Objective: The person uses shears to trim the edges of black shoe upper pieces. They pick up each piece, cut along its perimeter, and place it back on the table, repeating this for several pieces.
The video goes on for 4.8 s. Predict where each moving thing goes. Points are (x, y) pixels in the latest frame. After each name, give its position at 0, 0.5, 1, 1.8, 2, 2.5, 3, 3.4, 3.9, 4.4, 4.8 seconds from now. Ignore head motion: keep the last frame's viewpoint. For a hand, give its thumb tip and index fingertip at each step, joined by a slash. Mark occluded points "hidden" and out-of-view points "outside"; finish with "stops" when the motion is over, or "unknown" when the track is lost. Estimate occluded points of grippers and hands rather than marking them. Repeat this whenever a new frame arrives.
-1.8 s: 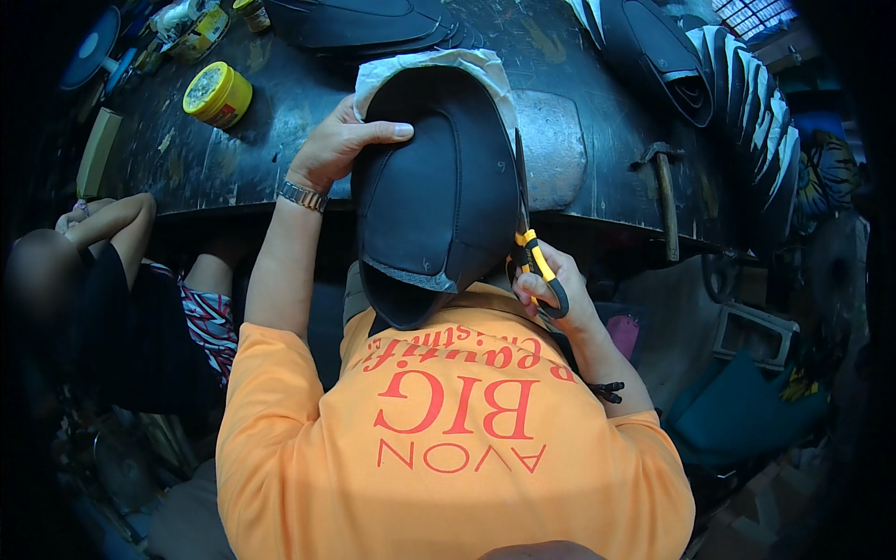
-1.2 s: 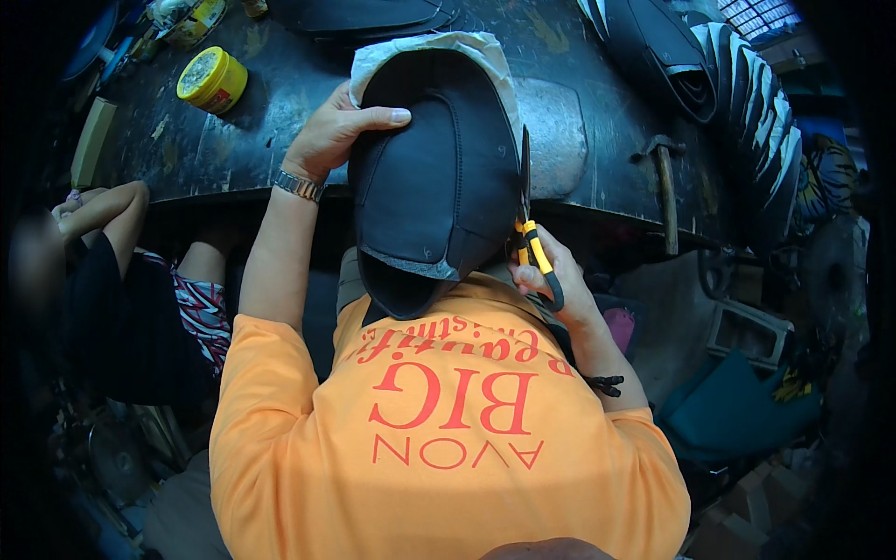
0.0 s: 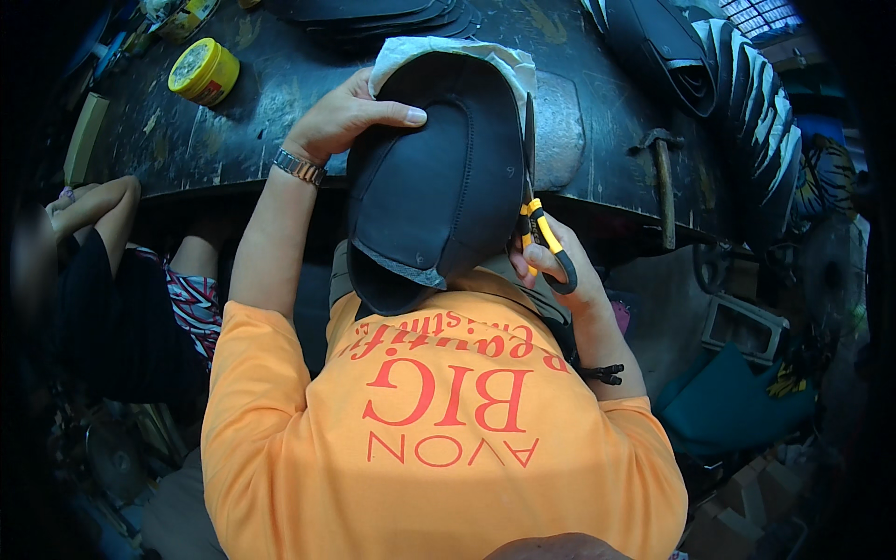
yellow and black shears: (531, 204) (532, 206) (533, 222) (533, 230) (531, 227) (531, 233) (538, 228) (542, 250) (550, 247) (552, 247) (553, 238)
black shoe upper: (437, 175) (434, 191) (433, 198) (435, 199) (434, 198) (436, 198) (431, 208) (419, 212) stops
left hand: (415, 114)/(428, 79) (424, 141)/(441, 98) (432, 154)/(452, 107) (432, 156)/(454, 105) (432, 153)/(452, 105) (436, 155)/(456, 106) (436, 168)/(459, 123) (431, 181)/(433, 153) (443, 189)/(455, 159) (446, 198)/(449, 175) (463, 200)/(461, 188)
right hand: (517, 248)/(508, 228) (530, 257)/(520, 243) (547, 278)/(512, 252) (512, 283)/(514, 250) (505, 278)/(517, 256) (513, 286)/(500, 245) (529, 281)/(518, 253) (548, 300)/(535, 275) (561, 298)/(542, 271) (567, 298)/(554, 279) (565, 293)/(560, 269)

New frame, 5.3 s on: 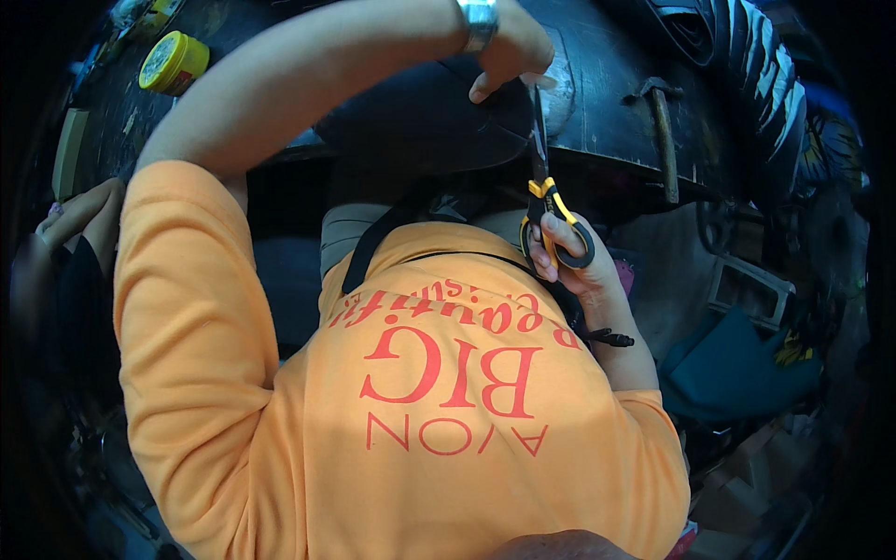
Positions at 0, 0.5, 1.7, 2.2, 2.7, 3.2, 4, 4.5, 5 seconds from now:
yellow and black shears: (540, 182) (535, 180) (504, 175) (482, 163) (470, 149) (467, 152) (464, 151) (463, 151) (469, 159)
black shoe upper: (420, 119) (403, 92) (377, 104) (366, 108) (358, 114) (356, 118) (363, 123) (358, 109) (364, 113)
left hand: (475, 95)/(491, 70) (454, 147)/(504, 114) (429, 179)/(478, 137) (411, 191)/(461, 150) (403, 202)/(450, 161) (401, 209)/(441, 172) (354, 69)/(336, 65) (333, 108)/(331, 82) (346, 120)/(340, 93)
right hand: (543, 217)/(539, 234) (555, 203)/(531, 227) (526, 194)/(515, 226) (501, 178)/(497, 213) (481, 161)/(466, 189) (476, 169)/(468, 194) (466, 181)/(464, 201) (454, 202)/(449, 191) (454, 209)/(456, 187)

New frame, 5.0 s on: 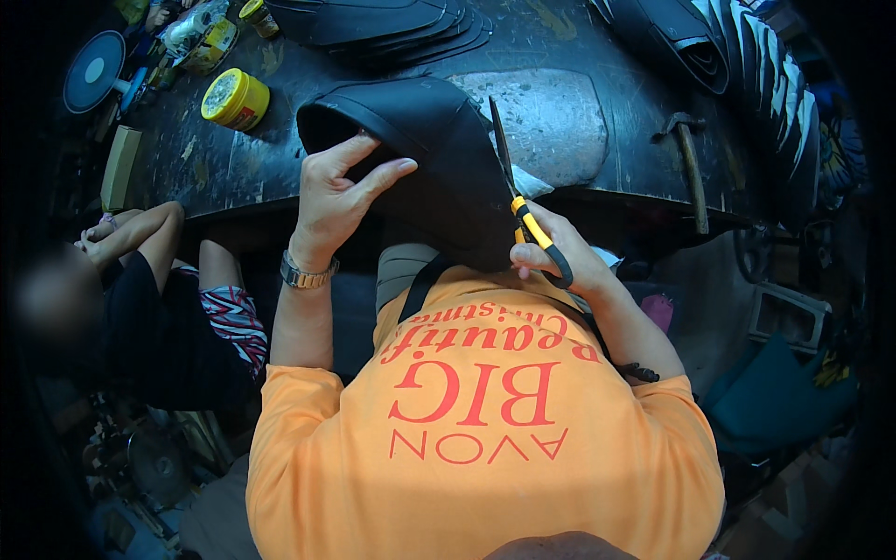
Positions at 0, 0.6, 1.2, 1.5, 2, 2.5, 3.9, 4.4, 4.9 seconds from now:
yellow and black shears: (517, 203) (519, 206) (520, 206) (519, 207) (522, 202) (631, 90) (737, 67) (747, 105) (593, 172)
black shoe upper: (423, 161) (425, 166) (430, 170) (435, 167) (441, 168) (355, 11) (355, 1) stops
black shoe upper: (669, 35) (669, 35) (669, 35) (669, 35) (669, 35) (669, 35) (666, 18) (652, 36) (491, 157)
left hand: (409, 167)/(402, 143) (414, 172)/(405, 150) (421, 181)/(408, 165) (424, 181)/(412, 164) (432, 185)/(419, 166) outside (529, 274)/(546, 258) (530, 97)/(550, 110) (477, 101)/(474, 80)
right hand: (505, 248)/(506, 229) (504, 251)/(521, 241) (503, 251)/(520, 244) (504, 253)/(520, 250) (507, 241)/(514, 238) (598, 101)/(608, 107) (712, 78)/(735, 91) (707, 129)/(725, 136) (573, 219)/(603, 208)

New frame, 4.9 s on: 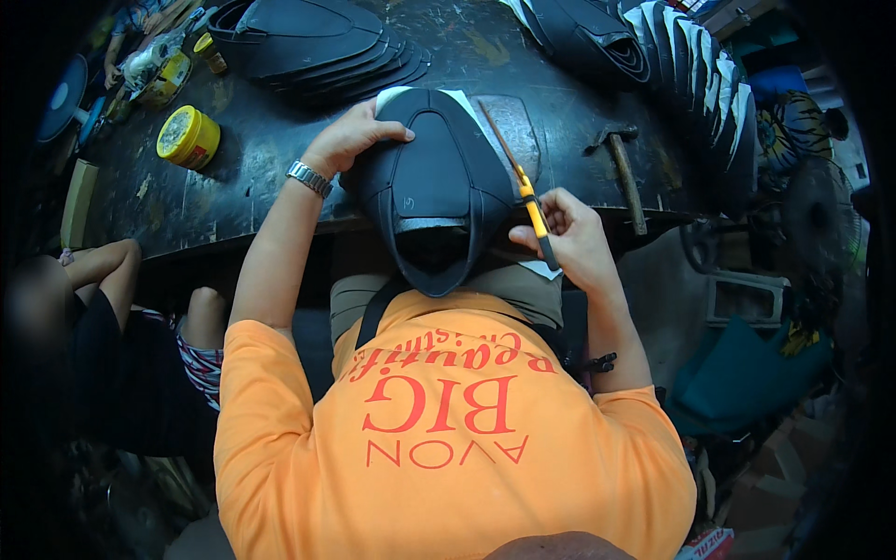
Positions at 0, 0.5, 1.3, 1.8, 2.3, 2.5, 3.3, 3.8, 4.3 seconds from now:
yellow and black shears: (526, 190) (502, 189) (496, 222) (497, 230) (501, 213) (498, 223) (500, 230) (506, 245) (515, 244)
black shoe upper: (428, 185) (425, 187) (407, 204) (404, 204) (408, 206) (404, 209) (387, 233) (377, 241) (377, 220)
left hand: (414, 132)/(411, 111) (418, 124)/(420, 99) (376, 131)/(379, 87) (375, 130)/(379, 87) (395, 133)/(405, 92) (396, 135)/(409, 95) (405, 181)/(437, 142) (406, 204)/(437, 175) (423, 190)/(454, 165)
right hand: (510, 236)/(539, 223) (510, 226)/(538, 209) (495, 264)/(478, 245) (488, 270)/(491, 263) (488, 250)/(493, 246) (491, 262)/(497, 262) (500, 275)/(498, 258) (512, 285)/(512, 271) (517, 285)/(521, 278)

